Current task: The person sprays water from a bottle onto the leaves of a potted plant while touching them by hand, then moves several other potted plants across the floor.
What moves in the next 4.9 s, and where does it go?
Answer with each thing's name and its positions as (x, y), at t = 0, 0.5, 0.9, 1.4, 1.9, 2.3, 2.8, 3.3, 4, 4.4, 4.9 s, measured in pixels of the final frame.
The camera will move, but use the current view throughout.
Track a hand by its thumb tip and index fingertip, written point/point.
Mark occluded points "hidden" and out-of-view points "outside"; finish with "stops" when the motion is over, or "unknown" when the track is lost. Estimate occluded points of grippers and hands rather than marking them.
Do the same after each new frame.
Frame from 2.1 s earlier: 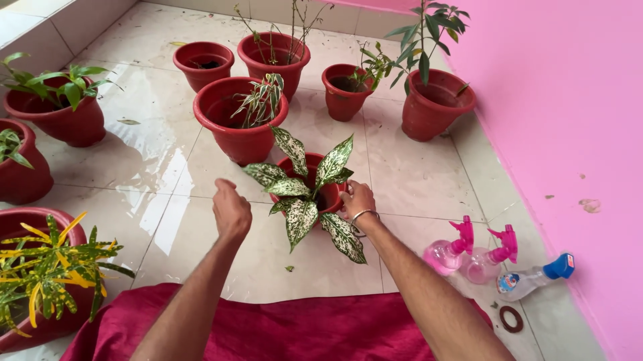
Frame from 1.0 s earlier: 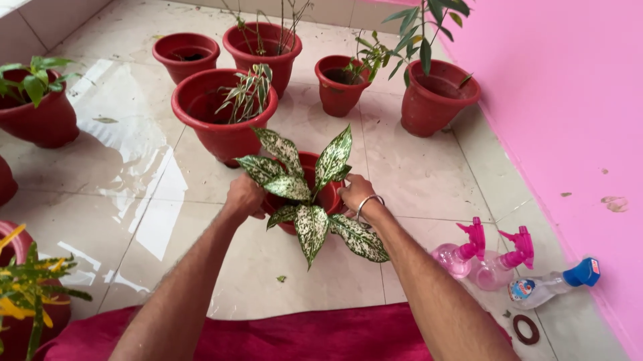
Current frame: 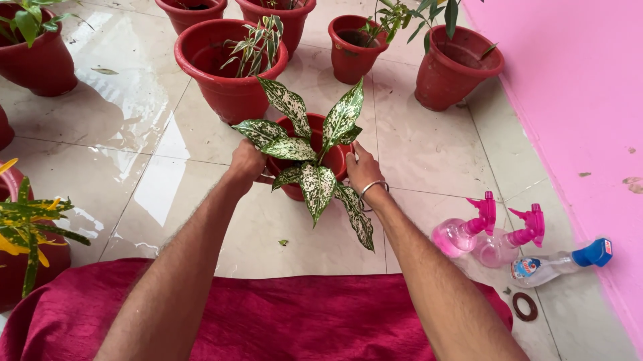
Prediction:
red pot with white-speckled broad-leaf plant: (309, 154) (310, 154) (310, 156) (297, 154) (267, 152) (224, 148) (155, 139) (112, 135) (84, 126) (81, 127) (78, 130)
left hand: (266, 143)/(273, 147) (267, 145)/(273, 148) (267, 145)/(273, 150) (254, 150)/(258, 152) (219, 154)/(228, 159) (165, 159)/(175, 157) (99, 167)/(96, 164) (54, 162)/(55, 163) (52, 158)/(32, 157) (55, 159)/(37, 160) (58, 159)/(40, 163)
right hand: (348, 153)/(354, 139) (348, 154)/(355, 138) (348, 154)/(354, 139) (336, 152)/(342, 138) (306, 149)/(310, 133) (258, 139)/(263, 128) (190, 139)/(199, 125) (147, 135)/(153, 113) (120, 129)/(134, 105) (117, 129)/(131, 107) (116, 134)/(132, 110)

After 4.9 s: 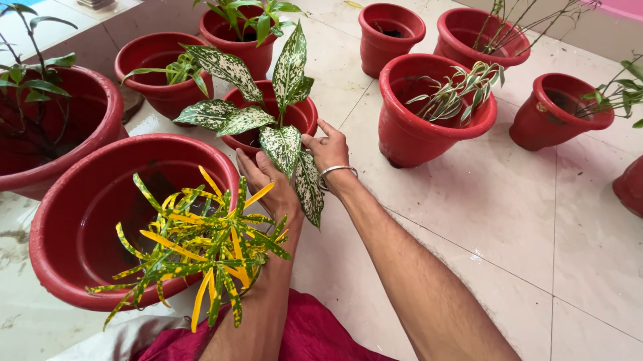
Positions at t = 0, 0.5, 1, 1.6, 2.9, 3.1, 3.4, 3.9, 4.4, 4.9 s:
red pot with tall plant with long dark green leaves: (631, 187) (631, 187) (631, 187) (631, 187) (631, 187) (631, 187) (631, 187) outside outside (595, 187)
left hand: (258, 153)/(239, 149) (249, 163)/(255, 158) (309, 177)/(309, 175) (412, 197)/(404, 198) (595, 192)/(574, 183) (600, 189)/(579, 183) (596, 189)/(576, 187) (609, 189)/(589, 188) (625, 176)/(600, 179) (575, 161)/(570, 162)
right hand: (302, 138)/(320, 117) (323, 152)/(324, 136) (369, 161)/(368, 146) (517, 202)/(508, 193) outside outside outside outside outside outside

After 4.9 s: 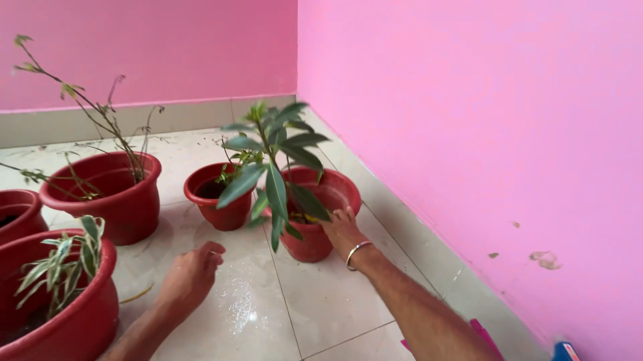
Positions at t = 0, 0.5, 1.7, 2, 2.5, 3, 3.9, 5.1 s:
red pot with tall plant with long dark green leaves: (313, 209) (296, 258) (247, 285) (230, 302) (219, 309) (226, 301) (226, 300) (221, 300)
left hand: (215, 254)/(220, 252) (168, 309)/(175, 295) (190, 321)/(181, 314) (167, 347)/(154, 328) (150, 356)/(130, 341) (185, 324)/(142, 293) (188, 331)/(184, 304) (185, 341)/(176, 312)
right hand: (337, 232)/(318, 219) (340, 301)/(308, 280) (290, 324)/(280, 289) (268, 324)/(253, 292) (250, 325)/(252, 311) (257, 300)/(262, 280) (252, 301)/(257, 288) (245, 305)/(258, 307)

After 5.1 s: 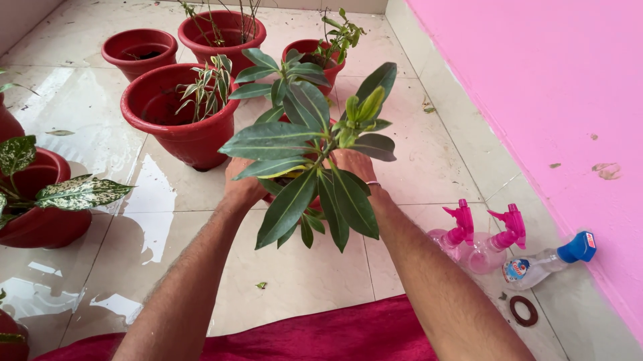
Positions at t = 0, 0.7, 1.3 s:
left hand: (282, 167)/(275, 149) (281, 165)/(274, 146) (282, 165)/(265, 134)
right hand: (324, 158)/(331, 165) (328, 158)/(334, 152) (325, 161)/(333, 159)

